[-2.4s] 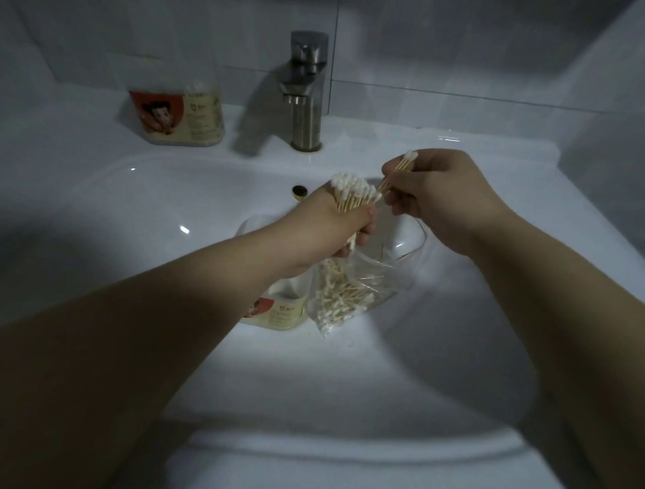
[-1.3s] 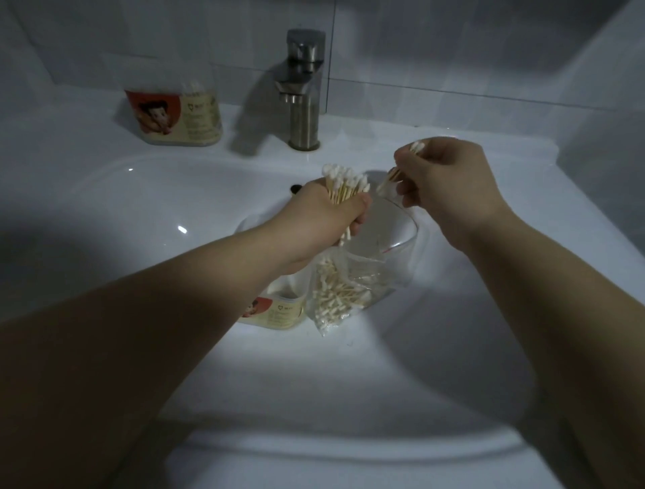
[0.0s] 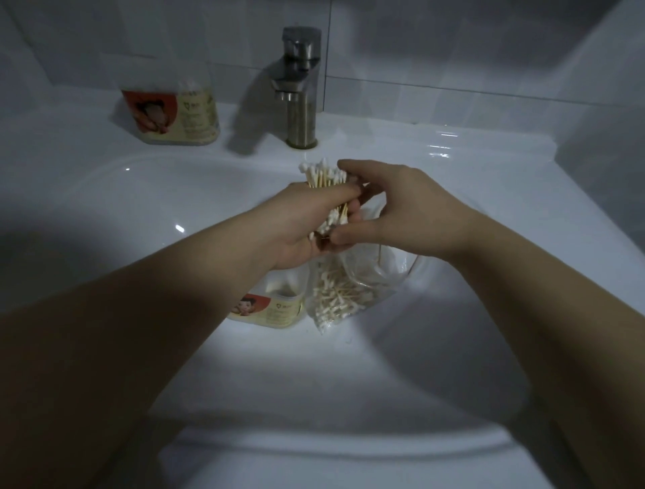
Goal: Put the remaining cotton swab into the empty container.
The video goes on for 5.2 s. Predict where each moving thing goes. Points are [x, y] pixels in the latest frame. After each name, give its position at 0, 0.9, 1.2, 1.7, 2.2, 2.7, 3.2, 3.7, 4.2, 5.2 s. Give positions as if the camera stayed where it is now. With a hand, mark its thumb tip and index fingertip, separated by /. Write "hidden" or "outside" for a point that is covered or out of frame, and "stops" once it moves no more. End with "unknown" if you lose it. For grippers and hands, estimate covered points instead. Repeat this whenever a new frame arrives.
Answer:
bundle of wooden cotton swabs: [329, 196] [334, 204] [339, 206] [335, 210] [339, 215] [339, 214] [338, 233] [335, 221] [341, 222] [335, 221]
left hand: [361, 189]/[360, 196] [368, 204]/[363, 213] [366, 207]/[362, 216] [350, 221]/[346, 225] [344, 235]/[339, 235] [342, 232]/[342, 232] [334, 250]/[318, 246] [336, 235]/[325, 239] [346, 239]/[336, 238] [336, 241]/[326, 240]
right hand: [330, 231]/[337, 159] [359, 258]/[372, 266] [355, 255]/[373, 263] [361, 240]/[372, 259] [349, 267]/[353, 267] [365, 255]/[376, 266] [369, 248]/[381, 260] [371, 238]/[384, 249] [372, 256]/[366, 270] [367, 239]/[375, 250]

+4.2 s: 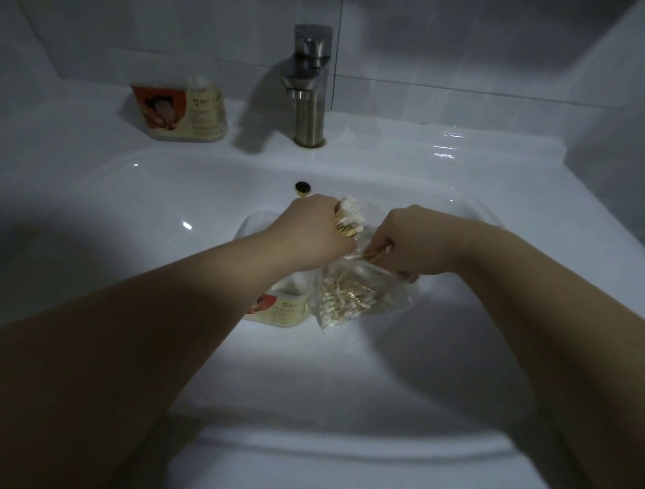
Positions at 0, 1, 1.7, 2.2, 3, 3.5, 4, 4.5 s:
bundle of wooden cotton swabs: [348, 222] [342, 220] [329, 201] [360, 196] [354, 189] [349, 191] [348, 197] [346, 191]
left hand: [352, 239]/[342, 237] [342, 240]/[332, 239] [343, 209]/[325, 222] [376, 210]/[377, 202] [371, 205]/[371, 200] [359, 200]/[351, 215] [372, 210]/[368, 215] [373, 190]/[383, 200]
right hand: [378, 256]/[372, 270] [374, 239]/[383, 251] [381, 203]/[380, 207] [380, 199]/[375, 204] [375, 200]/[372, 210] [384, 182]/[376, 197] [376, 184]/[379, 209] [384, 165]/[387, 196]

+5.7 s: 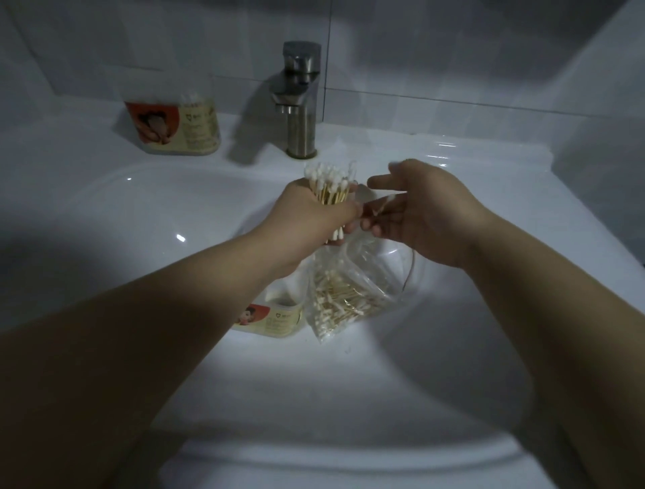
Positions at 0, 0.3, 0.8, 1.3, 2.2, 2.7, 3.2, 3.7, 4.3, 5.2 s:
bundle of wooden cotton swabs: [332, 197] [329, 196] [330, 200] [338, 206] [327, 206] [326, 210] [315, 202] [331, 214] [341, 225] [343, 223]
left hand: [354, 211]/[358, 199] [358, 213]/[357, 197] [365, 209]/[367, 203] [368, 218]/[370, 208] [355, 210]/[363, 209] [359, 211]/[366, 209] [348, 195]/[340, 203] [362, 216]/[355, 224] [345, 243]/[345, 246] [355, 246]/[349, 237]
right hand: [383, 171]/[364, 189] [373, 221]/[364, 201] [370, 192]/[362, 187] [371, 186]/[365, 170] [326, 248]/[326, 166] [324, 249]/[320, 177] [387, 254]/[365, 267] [365, 273]/[375, 286] [376, 239]/[354, 251] [361, 241]/[357, 240]

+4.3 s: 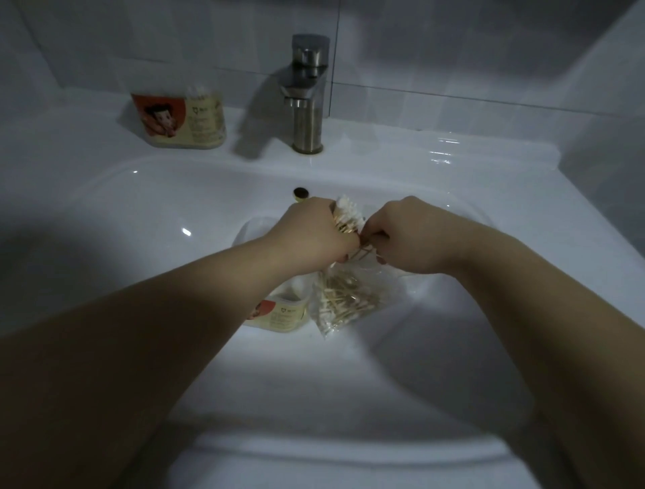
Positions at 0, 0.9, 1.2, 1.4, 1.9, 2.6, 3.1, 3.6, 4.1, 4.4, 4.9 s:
bundle of wooden cotton swabs: [347, 221] [349, 219] [352, 223] [355, 233] [356, 233] [341, 205] [346, 206] [333, 200] [336, 204] [339, 208] [329, 207]
left hand: [351, 238]/[350, 242] [361, 242]/[355, 233] [362, 246]/[355, 240] [364, 255]/[352, 251] [360, 260]/[359, 260] [367, 212]/[360, 226] [370, 218]/[372, 222] [364, 200]/[366, 207] [367, 208]/[367, 209] [365, 211]/[364, 212] [359, 209]/[353, 214]
right hand: [382, 235]/[360, 247] [367, 237]/[363, 236] [369, 244]/[355, 231] [381, 255]/[361, 240] [376, 253]/[357, 237] [393, 229]/[379, 226] [376, 202]/[366, 207] [384, 187]/[376, 182] [386, 193]/[354, 156] [386, 209]/[351, 175] [370, 273]/[371, 285]

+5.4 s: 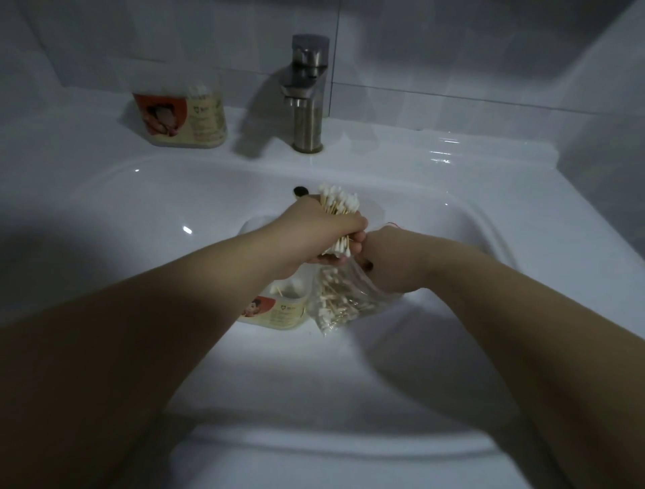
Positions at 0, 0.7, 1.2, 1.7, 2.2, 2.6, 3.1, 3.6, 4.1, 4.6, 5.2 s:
bundle of wooden cotton swabs: [340, 216] [339, 216] [347, 207] [339, 211] [338, 210] [341, 213] [342, 218] [344, 220] [342, 230] [331, 209] [323, 195]
left hand: [364, 222]/[363, 228] [350, 232]/[345, 234] [373, 216]/[372, 217] [362, 219]/[363, 218] [358, 218]/[358, 219] [362, 224]/[360, 228] [360, 233]/[357, 239] [358, 234]/[354, 236] [343, 250]/[338, 252] [354, 221]/[351, 225] [347, 182]/[353, 190]
right hand: [367, 261]/[377, 272] [376, 230]/[366, 245] [373, 199]/[371, 193] [370, 193]/[352, 190] [354, 274]/[357, 279] [364, 266]/[371, 276] [370, 266]/[371, 275] [378, 268]/[382, 283] [381, 245]/[388, 260] [374, 206]/[389, 232] [364, 188]/[355, 201]

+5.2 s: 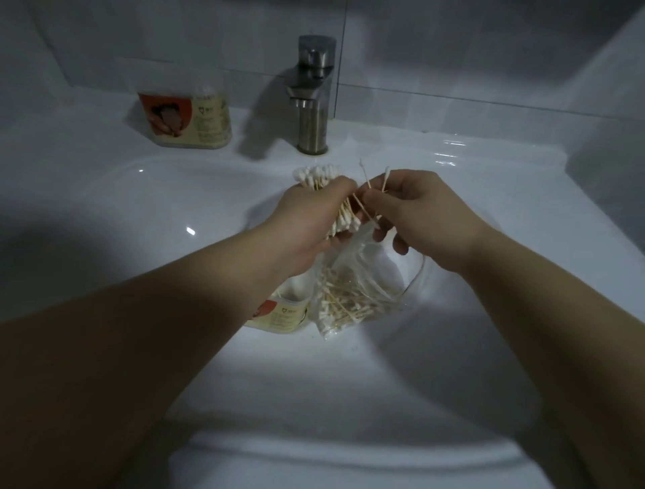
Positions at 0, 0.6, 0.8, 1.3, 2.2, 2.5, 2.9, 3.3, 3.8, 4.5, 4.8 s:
bundle of wooden cotton swabs: [329, 197] [331, 197] [331, 197] [326, 200] [326, 205] [329, 207] [337, 211] [344, 217] [338, 221] [322, 189] [323, 188]
left hand: [353, 184]/[359, 192] [366, 182]/[361, 193] [372, 188]/[365, 199] [352, 200]/[354, 201] [354, 207]/[349, 206] [360, 210]/[353, 210] [366, 216]/[358, 217] [366, 232]/[360, 235] [356, 236]/[350, 237] [351, 174]/[350, 185] [348, 174]/[349, 179]
right hand: [370, 190]/[361, 203] [358, 204]/[370, 153] [354, 202]/[368, 146] [339, 233]/[351, 156] [363, 245]/[362, 233] [373, 272]/[373, 282] [371, 273]/[376, 287] [370, 257]/[378, 272] [389, 225]/[390, 242] [358, 206]/[355, 231] [356, 208]/[354, 234]

